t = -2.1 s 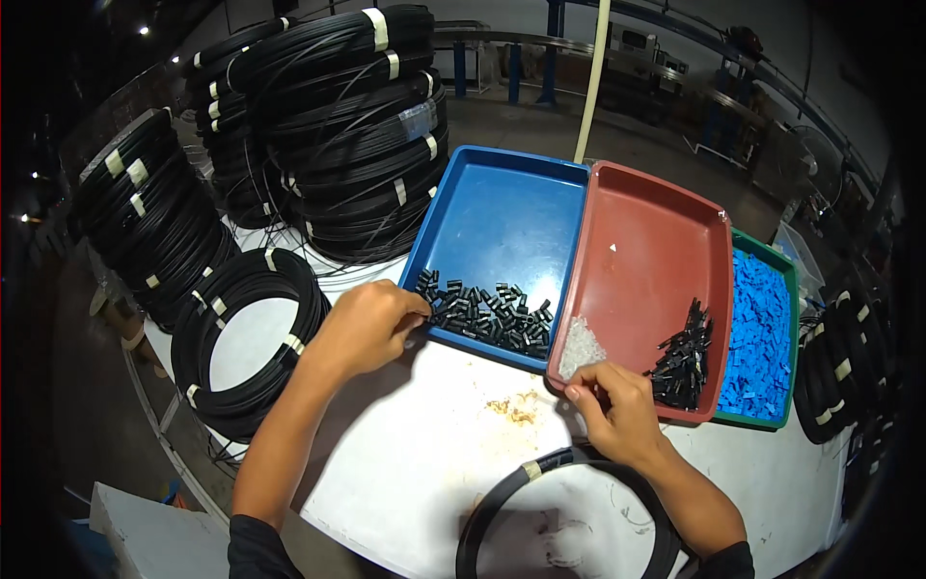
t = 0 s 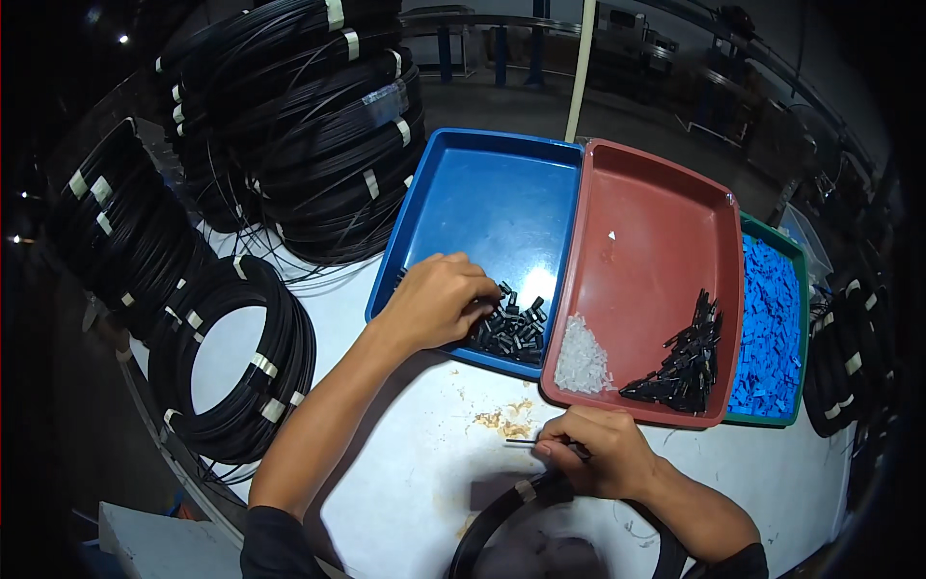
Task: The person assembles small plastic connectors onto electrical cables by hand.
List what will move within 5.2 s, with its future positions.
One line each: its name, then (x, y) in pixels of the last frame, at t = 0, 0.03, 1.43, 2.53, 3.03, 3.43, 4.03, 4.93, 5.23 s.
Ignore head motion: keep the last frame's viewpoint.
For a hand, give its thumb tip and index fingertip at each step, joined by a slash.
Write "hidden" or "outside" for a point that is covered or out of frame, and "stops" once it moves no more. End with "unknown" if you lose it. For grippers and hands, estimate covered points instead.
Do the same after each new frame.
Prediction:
coiled black cable: (567, 550) (568, 550) (567, 549) (587, 556) (590, 560) (602, 564) (601, 563) (595, 561) (589, 560)
short black connector sleeve: hidden hidden hidden (554, 330) (642, 411) (642, 443) (641, 452) hidden hidden
left hand: (476, 301)/(487, 289) (480, 308)/(489, 298) (464, 300)/(469, 287) (565, 345)/(555, 319) (640, 425)/(639, 405) (635, 450)/(641, 433) (636, 456)/(639, 440) (418, 293)/(432, 280) (442, 299)/(454, 291)
right hand: (542, 449)/(547, 441) (541, 449)/(547, 442) (540, 454)/(546, 447) (584, 454)/(584, 442) (678, 424)/(680, 425) (679, 451)/(680, 449) (675, 459)/(677, 458) (621, 424)/(623, 423) (608, 437)/(612, 435)

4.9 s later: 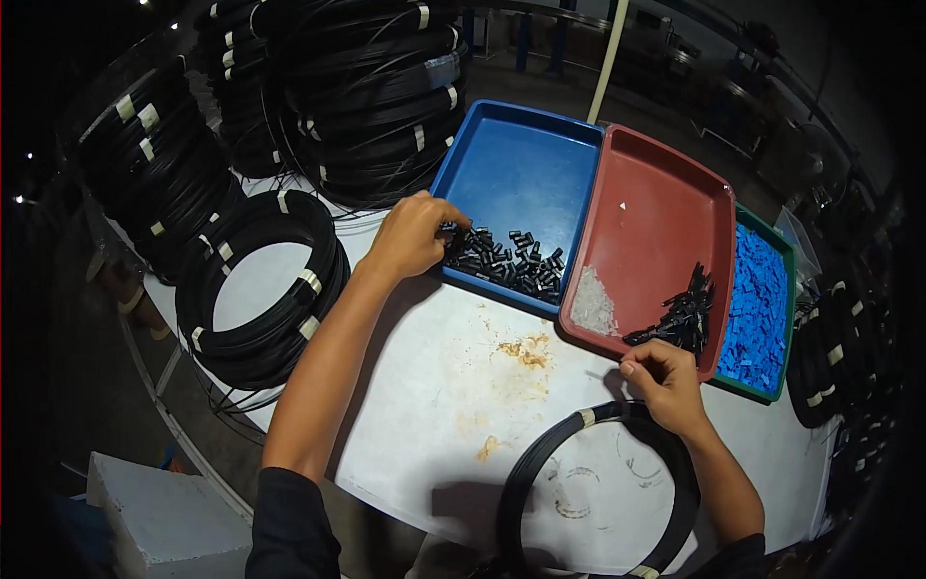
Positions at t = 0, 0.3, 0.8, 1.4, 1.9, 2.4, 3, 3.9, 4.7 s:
coiled black cable: (598, 499) (594, 495) (601, 484) (593, 472) (589, 468) (590, 474) (594, 496) (605, 507) (619, 502)
short black connector sleeve: hidden hidden hidden hidden hidden hidden (544, 254) (648, 369) (665, 400)
left hand: (452, 237)/(465, 226) (471, 245)/(483, 240) (495, 244)/(502, 236) (474, 229)/(492, 227) (491, 234)/(510, 225) (501, 243)/(515, 225) (545, 266)/(556, 253) (644, 376)/(649, 359) (653, 402)/(663, 388)
right hand: (624, 366)/(626, 366) (613, 377)/(616, 377) (615, 381)/(614, 380) (590, 376)/(589, 372) (590, 378)/(590, 373) (589, 381)/(587, 376) (582, 396)/(580, 392) (675, 388)/(676, 386) (678, 405)/(681, 402)

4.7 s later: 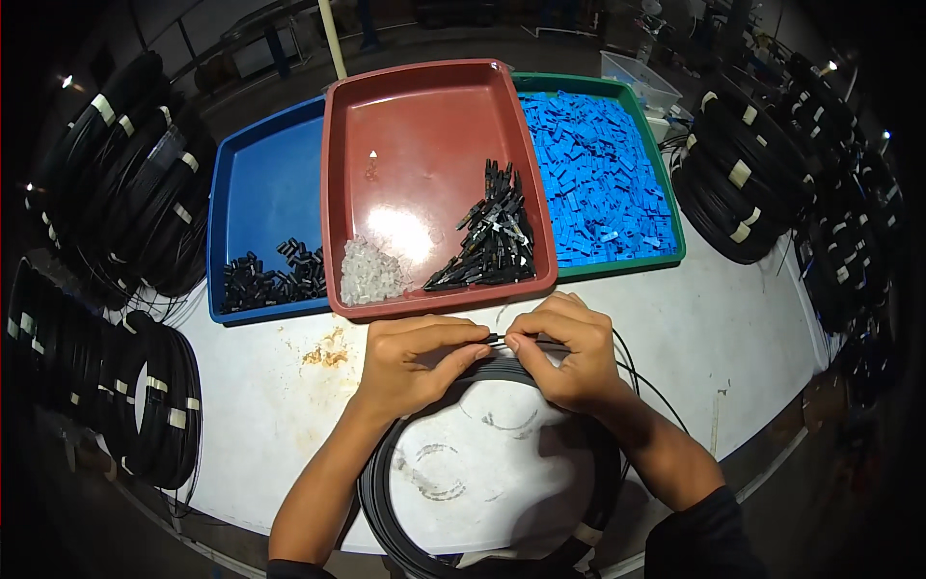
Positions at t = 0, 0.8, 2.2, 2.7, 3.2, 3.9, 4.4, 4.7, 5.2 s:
long black connector body: hidden hidden (477, 231) (456, 326) (463, 316) (458, 316) (466, 319) (467, 325) (453, 334)
left hand: (478, 347)/(479, 328) (482, 360)/(486, 346) (475, 243)/(477, 230) (470, 338)/(468, 325) (476, 339)/(462, 294) (462, 341)/(459, 291) (464, 340)/(465, 297) (466, 345)/(462, 308) (458, 345)/(455, 316)
right hand: (516, 335)/(517, 332) (500, 356)/(496, 340) (495, 363)/(493, 353) (496, 360)/(497, 351) (492, 369)/(492, 358) (494, 371)/(492, 361) (495, 370)/(492, 360) (495, 370)/(490, 359) (499, 360)/(497, 351)

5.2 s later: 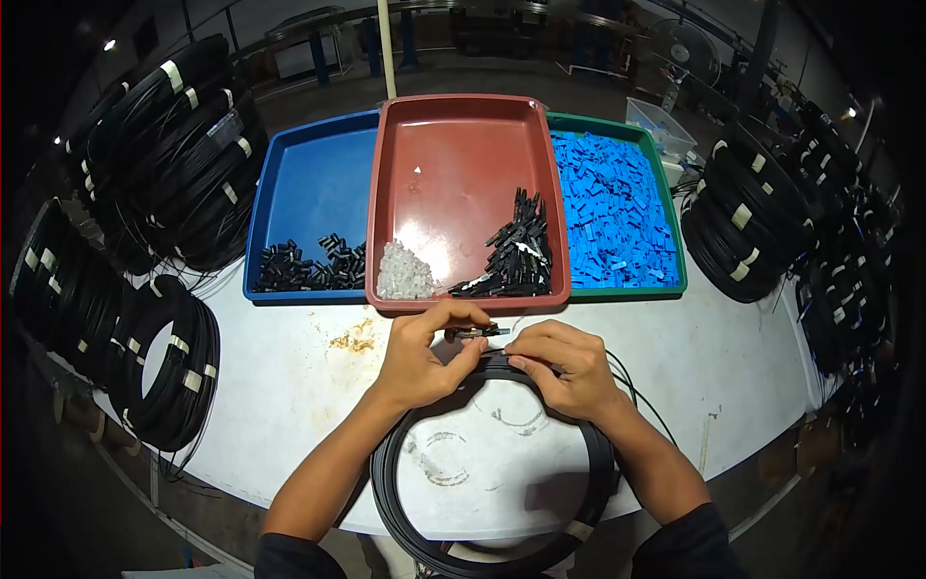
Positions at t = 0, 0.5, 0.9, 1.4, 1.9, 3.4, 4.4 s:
long black connector body: (477, 333) (497, 341) (501, 346) (503, 346) (499, 349) (509, 350) (512, 366)
left hand: (480, 343)/(481, 317) (481, 349)/(489, 334) (485, 356)/(494, 342) (489, 359)/(496, 345) (495, 354)/(494, 341) (494, 362)/(501, 349) (504, 374)/(505, 363)
right hand: (516, 359)/(514, 352) (528, 345)/(526, 342) (525, 348)/(520, 338) (526, 348)/(520, 341) (524, 353)/(519, 343) (522, 361)/(518, 343) (522, 375)/(528, 370)

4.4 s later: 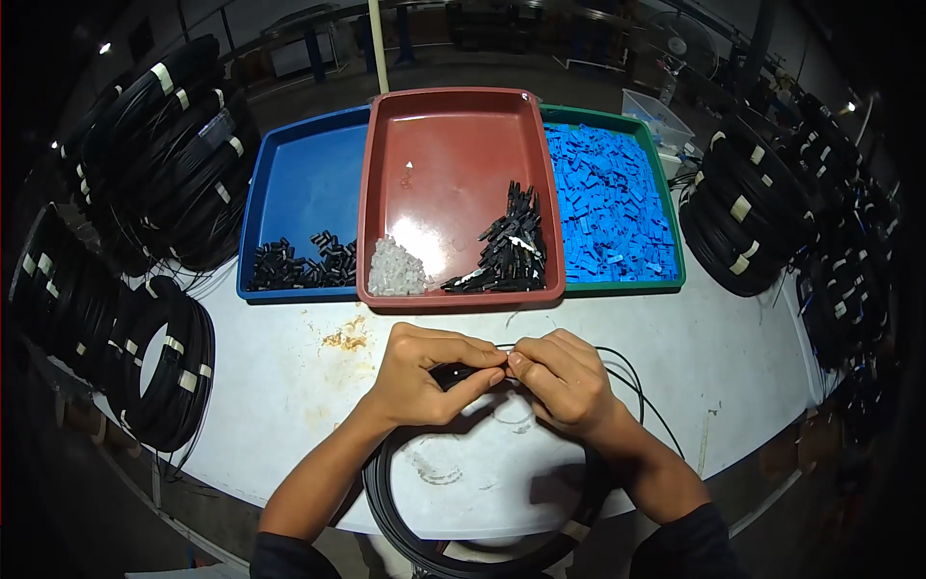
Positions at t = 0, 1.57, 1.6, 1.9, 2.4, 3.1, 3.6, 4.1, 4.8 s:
coiled black cable: (486, 472) (487, 473) (485, 473) (487, 472) (487, 472) (485, 471) (486, 468) (488, 461) (482, 446)
long black connector body: (503, 363) hidden hidden (500, 352) (490, 349) (478, 353) (484, 358) (492, 359) (495, 368)
left hand: (496, 371)/(497, 360) (491, 374)/(496, 358) (489, 374)/(497, 360) (487, 358)/(491, 344) (476, 355)/(469, 296) (471, 358)/(466, 313) (484, 362)/(480, 347) (417, 269)/(432, 255) (427, 283)/(435, 281)
right hand: (514, 372)/(520, 367) (515, 371)/(518, 364) (513, 373)/(517, 365) (516, 359)/(523, 348) (516, 356)/(519, 343) (522, 367)/(491, 352) (520, 371)/(494, 358) (512, 371)/(505, 358) (515, 377)/(510, 364)

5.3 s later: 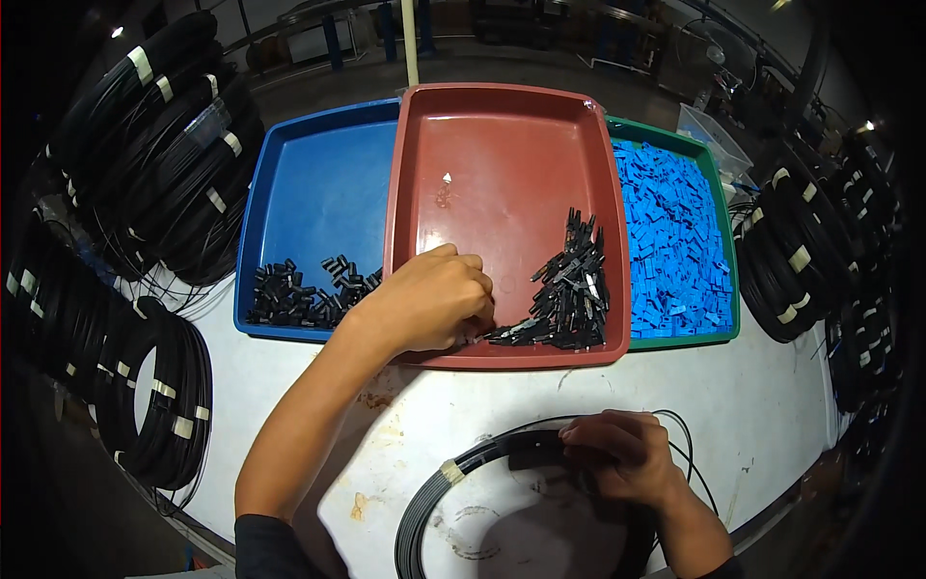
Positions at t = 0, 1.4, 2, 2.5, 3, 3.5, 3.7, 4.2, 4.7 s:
coiled black cable: (524, 515) (529, 545) stops
long black connector body: (550, 439) (568, 411) (564, 417) (559, 418) (556, 422) (563, 421) (551, 434) (545, 443) (544, 437)
small clear plastic cap: hidden (533, 403) (542, 414) (541, 416) (538, 424) (541, 421) (531, 435) (527, 445) (525, 440)
left hand: (477, 332)/(472, 325) (536, 413)/(535, 400) (525, 419)/(532, 407) (521, 419)/(533, 408) (527, 426)/(534, 417) (533, 431)/(539, 406) (525, 434)/(537, 419) (511, 435)/(534, 435) (516, 432)/(532, 428)
right hand: (571, 452)/(568, 438) (584, 416)/(585, 405) (584, 421)/(587, 413) (580, 420)/(581, 413) (576, 425)/(577, 418) (580, 423)/(589, 414) (575, 430)/(581, 425) (569, 440)/(573, 437) (565, 435)/(569, 434)

